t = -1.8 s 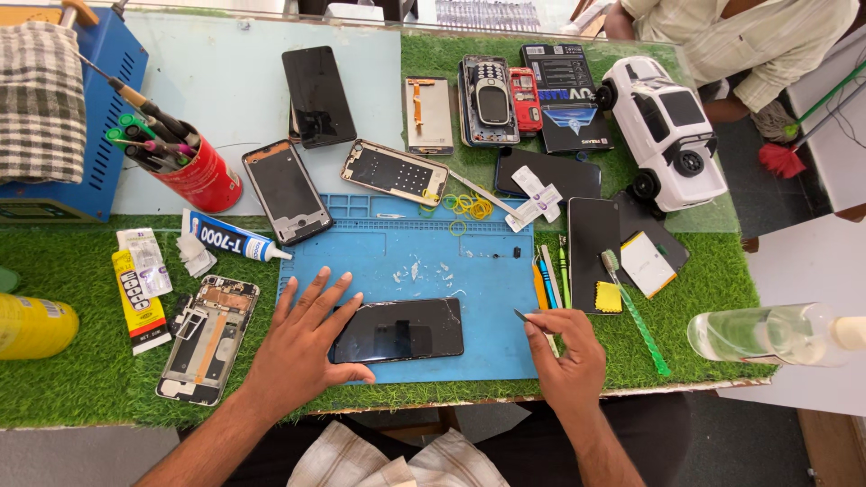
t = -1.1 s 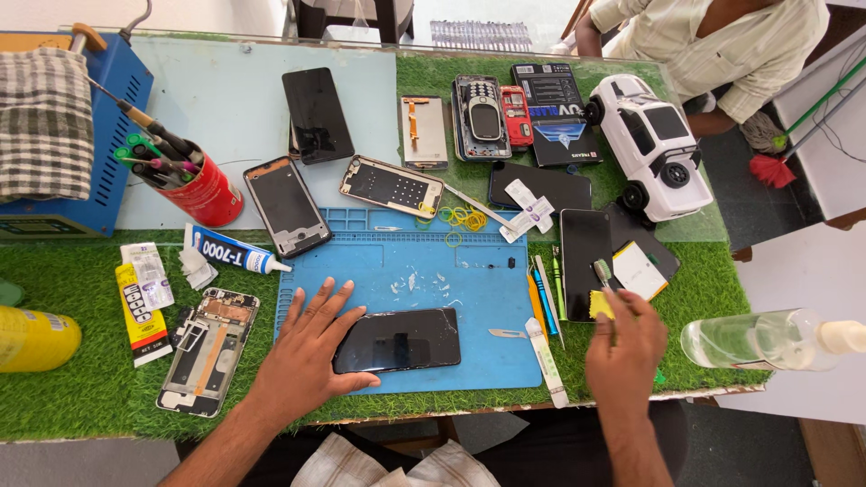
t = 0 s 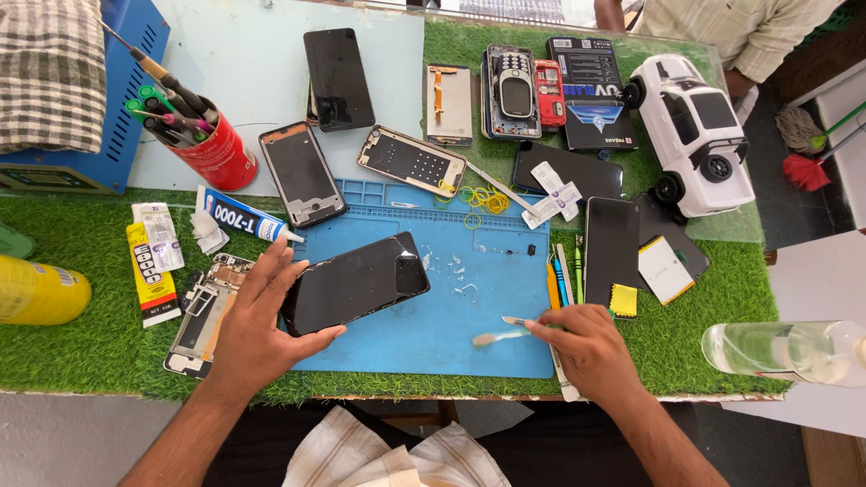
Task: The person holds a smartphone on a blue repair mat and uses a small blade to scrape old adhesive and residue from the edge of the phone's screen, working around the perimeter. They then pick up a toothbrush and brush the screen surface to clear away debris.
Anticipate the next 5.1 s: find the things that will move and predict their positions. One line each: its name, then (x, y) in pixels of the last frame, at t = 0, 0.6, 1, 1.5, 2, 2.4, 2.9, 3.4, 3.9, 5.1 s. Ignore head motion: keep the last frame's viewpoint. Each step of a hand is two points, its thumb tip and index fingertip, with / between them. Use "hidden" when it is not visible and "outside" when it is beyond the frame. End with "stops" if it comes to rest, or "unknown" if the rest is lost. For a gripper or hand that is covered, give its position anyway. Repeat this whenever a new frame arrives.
green toothbrush: (534, 331) (530, 269) (522, 346) (504, 323) (494, 343) (480, 353) (465, 352) (446, 353) (484, 316) (484, 339)
right hand: (553, 336)/(528, 322) (550, 288)/(526, 273) (542, 348)/(516, 339) (523, 331)/(500, 320) (521, 350)/(492, 337) (510, 361)/(479, 347) (497, 364)/(467, 344) (478, 363)/(452, 344) (509, 335)/(489, 319) (508, 361)/(481, 342)

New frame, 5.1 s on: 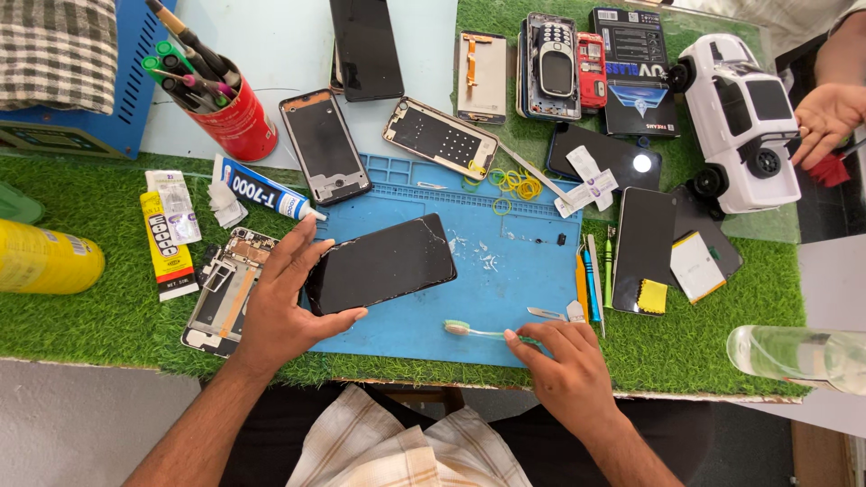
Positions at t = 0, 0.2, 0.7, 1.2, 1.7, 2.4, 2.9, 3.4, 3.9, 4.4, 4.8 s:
black smartphone with cracked screen: (380, 264) (380, 265) (380, 264) (380, 264) (380, 260) (378, 262) (374, 257) (369, 252) stops
green toothbrush: (511, 337) (496, 338) (514, 327) (541, 297) (527, 321) (514, 338) (473, 318) (462, 300) (453, 293) (452, 275) (472, 286)
left hand: (360, 316)/(332, 245) (360, 317)/(332, 246) (360, 317)/(332, 247) (359, 314)/(331, 244) (359, 313)/(330, 242) (359, 314)/(330, 244) (354, 308)/(321, 238) stops
right hand: (530, 357)/(504, 336) (520, 358)/(497, 338) (532, 343)/(511, 327) (557, 317)/(536, 300) (547, 336)/(521, 321) (541, 344)/(516, 328) (490, 329)/(468, 315) (475, 315)/(456, 297) (461, 305)/(446, 288) (455, 282)/(442, 271) (472, 293)/(460, 282)

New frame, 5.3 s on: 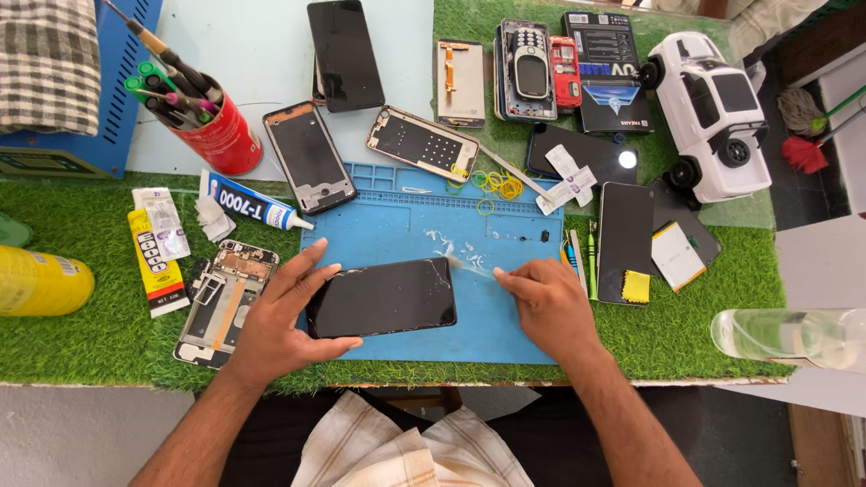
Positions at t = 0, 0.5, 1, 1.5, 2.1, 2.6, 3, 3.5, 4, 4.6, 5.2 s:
black smartphone with cracked screen: (380, 298) (420, 319) (434, 322) stops
green toothbrush: (498, 277) (575, 269) (559, 277) (524, 273) (526, 269) (617, 288) (662, 302) (673, 317) stops
small metal scalpel blade: (539, 295) (539, 295) (539, 295) (539, 295) (539, 295) (539, 295) (539, 295) (539, 295) (544, 295) (550, 295) (558, 291)
left hand: (357, 344)/(338, 270) (383, 359)/(373, 288) (398, 352)/(388, 280) (477, 257)/(467, 240) (457, 266)/(466, 232) (408, 256)/(406, 252) (423, 270)/(430, 264) (462, 239)/(472, 216) (536, 319)/(523, 232) (412, 362)/(396, 291) (396, 390)/(379, 292)
right hand: (515, 289)/(496, 277) (587, 287)/(578, 266) (569, 296)/(560, 274) (532, 293)/(518, 270) (528, 284)/(513, 265) (617, 301)/(615, 283) (655, 314)/(666, 300) (430, 319)/(426, 289) (551, 229)/(510, 195) (529, 311)/(544, 300) (594, 297)/(605, 289)

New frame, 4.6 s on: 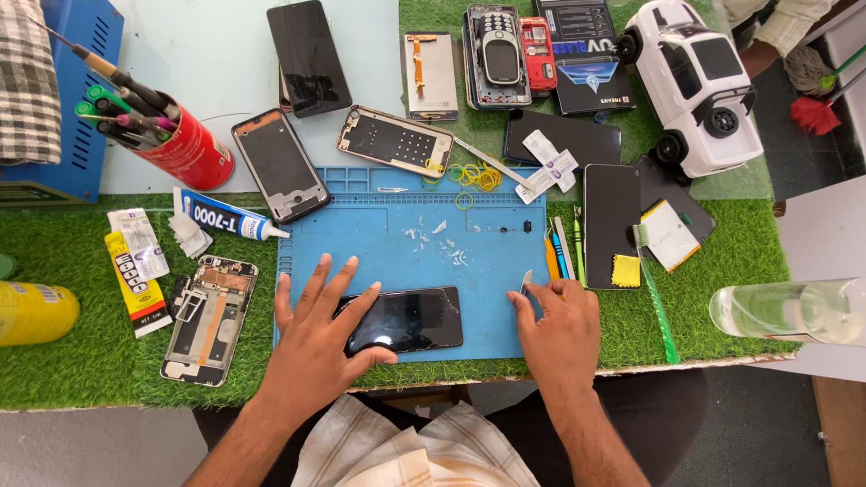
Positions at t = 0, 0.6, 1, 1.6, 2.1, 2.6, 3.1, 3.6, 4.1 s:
green toothbrush: (655, 295) (655, 295) (653, 286) (526, 336) (505, 306) (482, 323) (482, 291) (488, 304) (421, 336)
left hand: (394, 361)/(373, 290) (381, 390)/(359, 292) (375, 383)/(351, 291) (382, 371)/(352, 291) (382, 363)/(353, 289) (383, 367)/(356, 291) (383, 368)/(356, 293) (385, 376)/(355, 296) (354, 384)/(310, 263)
right hand: (514, 301)/(529, 289) (580, 282)/(590, 273) (637, 279)/(652, 267) (552, 352)/(509, 328) (536, 322)/(493, 301) (514, 330)/(474, 312) (513, 314)/(478, 284) (494, 322)/(469, 291) (441, 353)/(412, 320)

